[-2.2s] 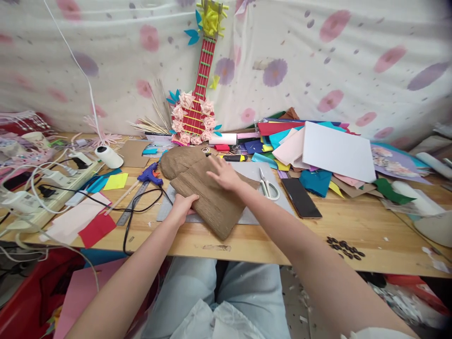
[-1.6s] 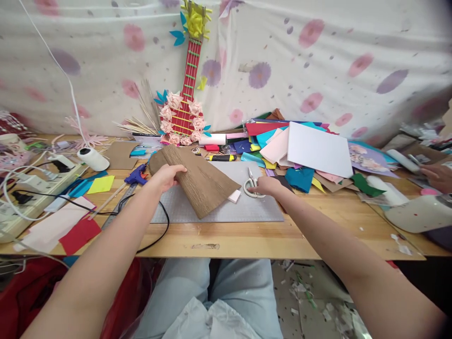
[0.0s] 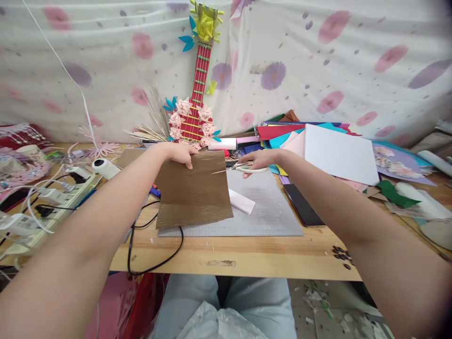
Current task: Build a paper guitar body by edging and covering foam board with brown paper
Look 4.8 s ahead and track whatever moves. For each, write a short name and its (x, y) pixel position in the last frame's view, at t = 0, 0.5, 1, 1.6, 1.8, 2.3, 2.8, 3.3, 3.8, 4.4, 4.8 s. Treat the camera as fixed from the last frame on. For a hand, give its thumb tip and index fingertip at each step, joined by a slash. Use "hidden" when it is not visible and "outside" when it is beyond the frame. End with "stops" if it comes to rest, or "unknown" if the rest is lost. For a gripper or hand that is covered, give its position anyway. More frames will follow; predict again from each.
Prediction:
white-handled scissors: (244, 169) (241, 166) (240, 168) (236, 171) (234, 172) (231, 169) (229, 169) (226, 170) (224, 170) stops
left hand: (190, 168)/(198, 163) (193, 168)/(199, 157) (192, 168)/(196, 158) (192, 169)/(198, 158) (193, 168)/(200, 156) (193, 165)/(196, 155) (192, 164)/(195, 155) (196, 164)/(199, 153) (197, 159)/(198, 148) (202, 158)/(206, 147) (202, 159)/(206, 148)
right hand: (243, 178)/(235, 167) (242, 176)/(238, 170) (240, 177)/(240, 174) (236, 179)/(229, 171) (235, 179)/(230, 172) (230, 177)/(228, 171) (229, 177)/(227, 171) (226, 177)/(225, 170) (225, 180)/(227, 170) unknown

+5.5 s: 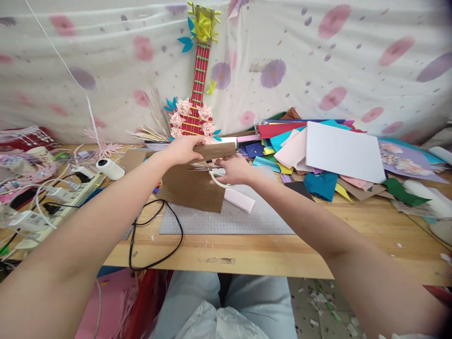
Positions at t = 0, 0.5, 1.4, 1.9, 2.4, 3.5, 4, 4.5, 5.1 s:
brown crepe paper sheet: (193, 190) (194, 192) (193, 195) (193, 197) (199, 200) (199, 200) (199, 200) (204, 198) (226, 184)
brown crepe paper roll: (206, 152) (204, 152) (203, 151) (206, 149) (206, 149) (200, 162) (299, 124) (308, 124) (308, 124)
white-handled scissors: (213, 173) (205, 173) (197, 176) (192, 178) (192, 180) (254, 179) stops
left hand: (202, 158)/(204, 149) (201, 159)/(204, 150) (202, 158)/(204, 148) (206, 158)/(208, 148) (204, 155)/(205, 146) (193, 146)/(201, 151) (200, 170)/(197, 174) (204, 190)/(204, 191) (217, 187)/(222, 187)
right hand: (209, 183)/(215, 166) (204, 183)/(212, 170) (197, 185)/(204, 172) (192, 188)/(197, 175) (193, 189)/(198, 176) (211, 177)/(210, 178) (287, 127)/(281, 132) (266, 143)/(265, 143) (239, 166)/(225, 170)

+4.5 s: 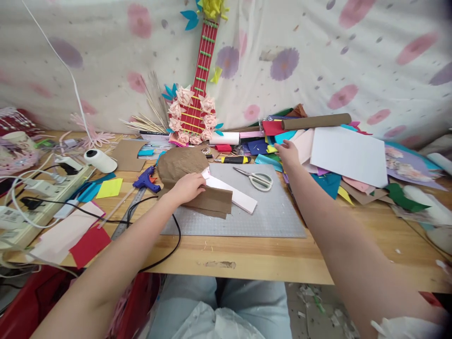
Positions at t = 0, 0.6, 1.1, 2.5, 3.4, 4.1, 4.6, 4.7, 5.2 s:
brown crepe paper sheet: (206, 200) (237, 188) (238, 225) (224, 202) (232, 202) (240, 201) (235, 199) stops
white-handled scissors: (256, 179) (256, 179) (256, 179) (256, 179) (256, 179) (267, 170) stops
left hand: (204, 189)/(204, 189) (220, 187)/(225, 187) (212, 205)/(218, 215) (214, 186)/(214, 174) (221, 187)/(216, 172) (229, 187)/(225, 177) stops
right hand: (272, 141)/(270, 141) (245, 165)/(227, 168) (234, 202)/(224, 191) (220, 196)/(218, 182) (228, 199)/(227, 178) (261, 171)/(253, 169) (234, 199)/(235, 181) stops

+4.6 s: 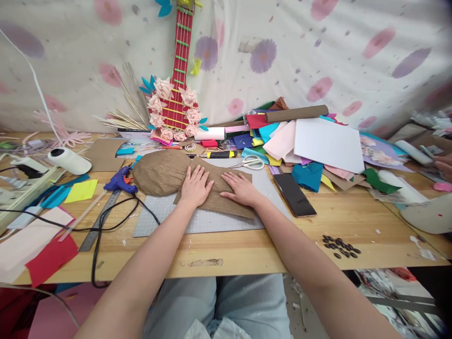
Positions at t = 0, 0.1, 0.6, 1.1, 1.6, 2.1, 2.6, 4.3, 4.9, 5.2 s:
brown crepe paper sheet: (217, 191) (217, 191) (216, 192) (216, 192) (212, 190) (213, 190) (213, 189) (227, 202) (227, 207) (224, 207)
guitar-shaped foam board: (165, 173) (165, 173) (165, 173) (165, 173) (165, 173) (165, 173) (165, 173) (176, 182) stops
left hand: (212, 181)/(208, 172) (212, 181)/(208, 172) (212, 181)/(208, 172) (212, 182)/(208, 173) (196, 168)/(194, 157) unknown
right hand: (220, 194)/(220, 176) (220, 193)/(221, 176) (220, 194)/(221, 177) (219, 196)/(221, 176) (219, 195)/(221, 176) (219, 196)/(220, 177) (220, 194)/(222, 177) (245, 157)/(241, 169) (211, 199)/(208, 178) (212, 200)/(208, 177)

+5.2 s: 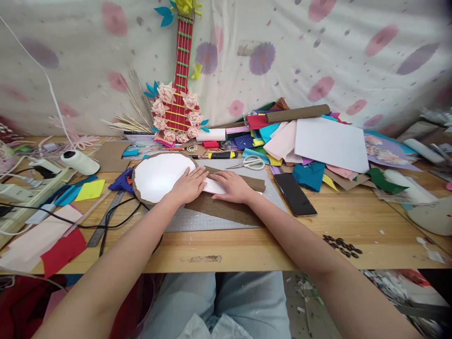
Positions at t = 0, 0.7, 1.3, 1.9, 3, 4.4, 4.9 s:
brown crepe paper sheet: (225, 206) (226, 203) (226, 203) (227, 199) stops
guitar-shaped foam board: (178, 180) (184, 166) (183, 185) (179, 185) (183, 183) stops
left hand: (205, 183)/(208, 173) (192, 171)/(202, 159) (205, 188)/(202, 173) (205, 187)/(206, 175) (186, 179)/(183, 167) unknown
right hand: (212, 199)/(209, 177) (222, 173)/(216, 181) (221, 204)/(214, 182) (240, 171)/(232, 175) (230, 196)/(227, 179) (217, 202)/(215, 183) (218, 202)/(215, 183)

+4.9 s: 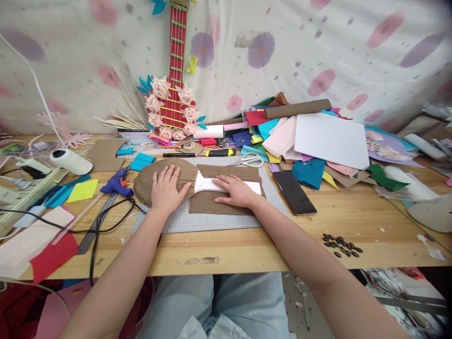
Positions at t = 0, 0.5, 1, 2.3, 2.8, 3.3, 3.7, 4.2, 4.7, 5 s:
brown crepe paper sheet: (223, 195) (227, 191) (227, 190) (225, 194) (223, 192) (212, 199) stops
guitar-shaped foam board: (179, 183) (178, 181) (176, 182) (171, 139) (195, 149) (180, 161) (176, 165) stops
left hand: (189, 183)/(181, 168) (184, 178)/(177, 166) (187, 181)/(183, 167) (165, 159)/(174, 131) (200, 205)/(208, 194) (173, 198)/(182, 199) (173, 199)/(181, 201) (198, 170)/(200, 160) (199, 173)/(199, 164) (198, 174)/(198, 164)
right hand: (215, 201)/(212, 182) (211, 210)/(210, 200) (210, 206)/(209, 195) (218, 169)/(219, 161) (226, 177)/(227, 170) (211, 182)/(213, 175) (206, 187)/(209, 173) (209, 176)/(208, 173) (221, 192)/(214, 177) (221, 193)/(213, 177)

